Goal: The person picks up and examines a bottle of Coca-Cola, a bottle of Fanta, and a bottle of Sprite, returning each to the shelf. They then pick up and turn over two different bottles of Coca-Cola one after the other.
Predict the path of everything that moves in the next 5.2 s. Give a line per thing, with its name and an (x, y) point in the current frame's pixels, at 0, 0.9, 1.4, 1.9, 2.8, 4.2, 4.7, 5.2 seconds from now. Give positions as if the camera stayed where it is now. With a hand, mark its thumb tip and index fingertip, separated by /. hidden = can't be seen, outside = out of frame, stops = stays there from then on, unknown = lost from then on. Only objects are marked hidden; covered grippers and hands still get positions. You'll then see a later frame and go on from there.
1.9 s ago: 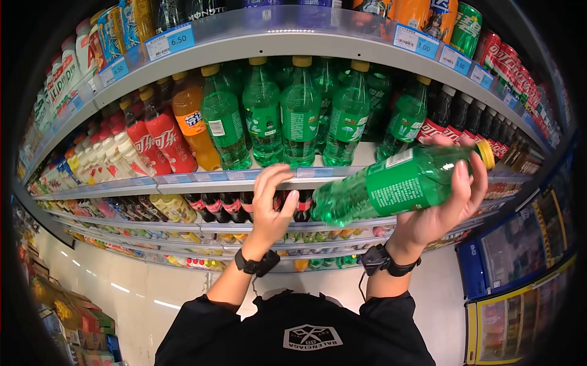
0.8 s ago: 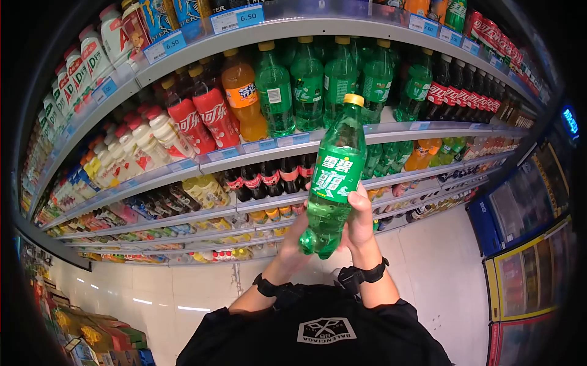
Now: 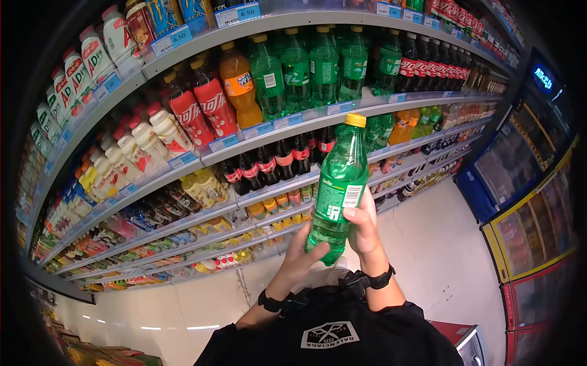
green Sprite bottle with yellow cap: (340, 190) (327, 195) (341, 182) (353, 189) (400, 125) (379, 72) (379, 65) (372, 63)
left hand: (327, 241)/(326, 219) (307, 246)/(330, 231) (339, 239)/(326, 207) (308, 204)/(369, 228) (381, 141)/(390, 140) (351, 114)/(352, 108) (352, 113)/(352, 106) (353, 110)/(353, 102)
right hand: (345, 208)/(340, 169) (343, 202)/(324, 169) (332, 195)/(349, 156) (384, 154)/(353, 144) (422, 109)/(414, 95) (363, 75)/(393, 54) (369, 66)/(377, 48) (368, 52)/(370, 39)

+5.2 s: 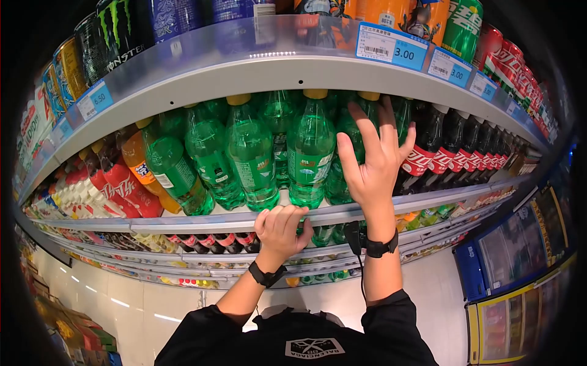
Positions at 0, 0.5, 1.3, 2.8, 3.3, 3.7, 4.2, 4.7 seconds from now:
left hand: (304, 219)/(304, 210) (306, 227)/(302, 211) (231, 341)/(230, 331) (287, 348)/(282, 343) (304, 342)/(297, 335) (319, 316)/(312, 307) (408, 256)/(403, 242) (424, 249)/(416, 232)
right hand: (340, 137)/(349, 109) (364, 194)/(379, 161) (409, 330)/(411, 324) (397, 347)/(398, 340) (382, 321)/(379, 315) (373, 285)/(367, 275) (417, 242)/(413, 234) (424, 236)/(421, 223)

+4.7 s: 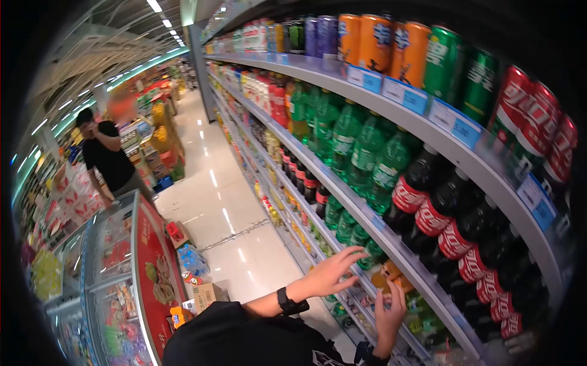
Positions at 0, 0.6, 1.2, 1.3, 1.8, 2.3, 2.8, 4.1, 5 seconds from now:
Coca-Cola bottle with white cap: (433, 218) (433, 218) (426, 226) (426, 237) (398, 287) (381, 287) (384, 279) (383, 271) (372, 262)
left hand: (358, 279)/(366, 256) (347, 290)/(360, 274) (338, 283)/(349, 275) (339, 283)/(349, 273) (331, 264)/(362, 257) (330, 288)/(329, 293) (327, 250)/(353, 289) (333, 279)/(358, 297) (348, 296)/(362, 264)
right hand: (381, 296)/(389, 282) (425, 205)/(454, 179) (432, 206)/(434, 197) (432, 234)/(433, 231) (451, 299)/(485, 285) (447, 283)/(449, 254) (430, 277)/(438, 242) (407, 273)/(390, 245) (357, 272)/(420, 247)

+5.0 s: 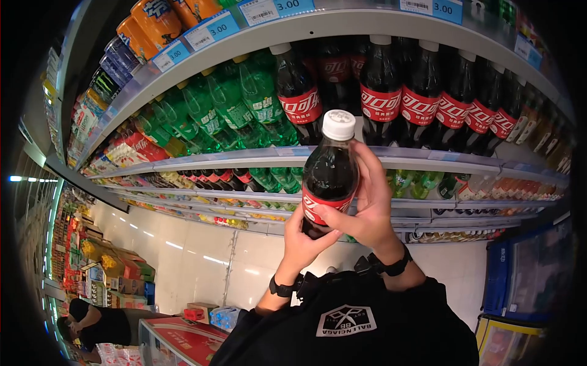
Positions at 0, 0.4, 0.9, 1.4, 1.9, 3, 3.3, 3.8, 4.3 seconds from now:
Coca-Cola bottle with white cap: (328, 188) (348, 186) (355, 133) (342, 118) (347, 96) (339, 96) stops
Coca-Cola bottle with white cap: (381, 99) (381, 99) (381, 99) (381, 99) (381, 99) (381, 99) (380, 95) (391, 115) (416, 181)
left hand: (340, 233)/(322, 198) (335, 208)/(322, 165) (306, 155)/(300, 144) stops
right hand: (319, 214)/(351, 137) (317, 216)/(348, 148) (313, 145)/(355, 98) (315, 125)/(325, 106) (315, 98)/(311, 73) (366, 75)/(369, 49) (360, 84)/(365, 58) (391, 99)/(394, 77) (482, 194)/(501, 149)

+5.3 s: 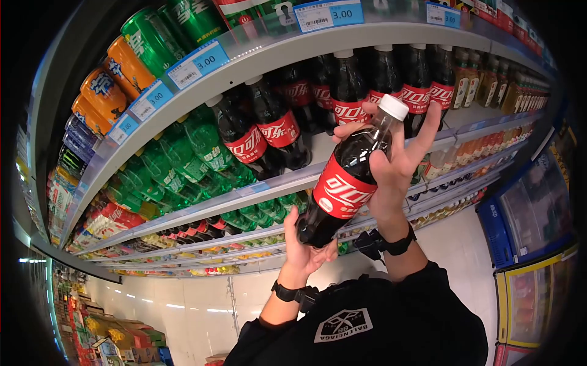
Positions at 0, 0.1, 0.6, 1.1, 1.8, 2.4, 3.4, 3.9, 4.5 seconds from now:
Coca-Cola bottle with white cap: (347, 183) (349, 183) (347, 180) (349, 187) (345, 151) (312, 122) (311, 122) (314, 117) (314, 117)
Coca-Cola bottle with white cap: (349, 102) (349, 102) (349, 102) (349, 102) (349, 102) (349, 102) (349, 102) (345, 110) (399, 156)
left hand: (282, 212)/(331, 221) (295, 209)/(343, 234) (310, 235)/(326, 210) (337, 244)/(309, 206) (306, 188)/(289, 173) stops
right hand: (377, 151)/(412, 96) (380, 146)/(413, 93) (375, 132)/(356, 108) (375, 154)/(358, 119) (354, 134)/(363, 128) (281, 89)/(293, 88) (281, 99)/(284, 61) (331, 74)/(334, 50) (452, 146)/(459, 146)

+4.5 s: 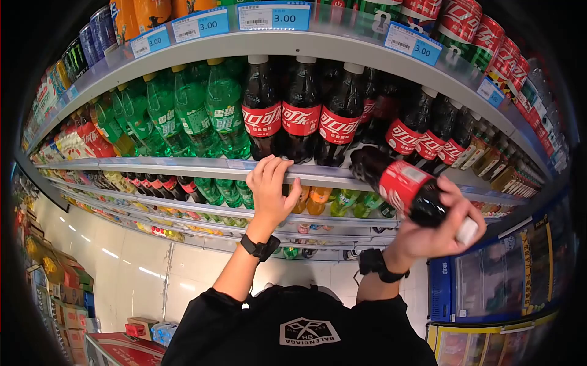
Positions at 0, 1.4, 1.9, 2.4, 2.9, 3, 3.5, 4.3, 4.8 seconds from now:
Coca-Cola bottle with white cap: (405, 188) (370, 232) (370, 220) (383, 219) (391, 210) (396, 202) (400, 188) (374, 139) (380, 132)
left hand: (298, 183)/(291, 162) (298, 208)/(335, 224) (319, 265)/(301, 209) (347, 245)/(339, 211) (351, 218)/(370, 228) (364, 230)/(360, 212) (359, 213)/(359, 196) (326, 179)/(322, 167) (325, 178)/(321, 166)
right hand: (462, 198)/(465, 200) (441, 214)/(428, 204) (425, 199)/(418, 195) (447, 214)/(436, 190) (420, 228)/(406, 171) (411, 212)/(410, 172) (401, 213)/(418, 166) (354, 152)/(400, 128) (360, 135)/(377, 113)

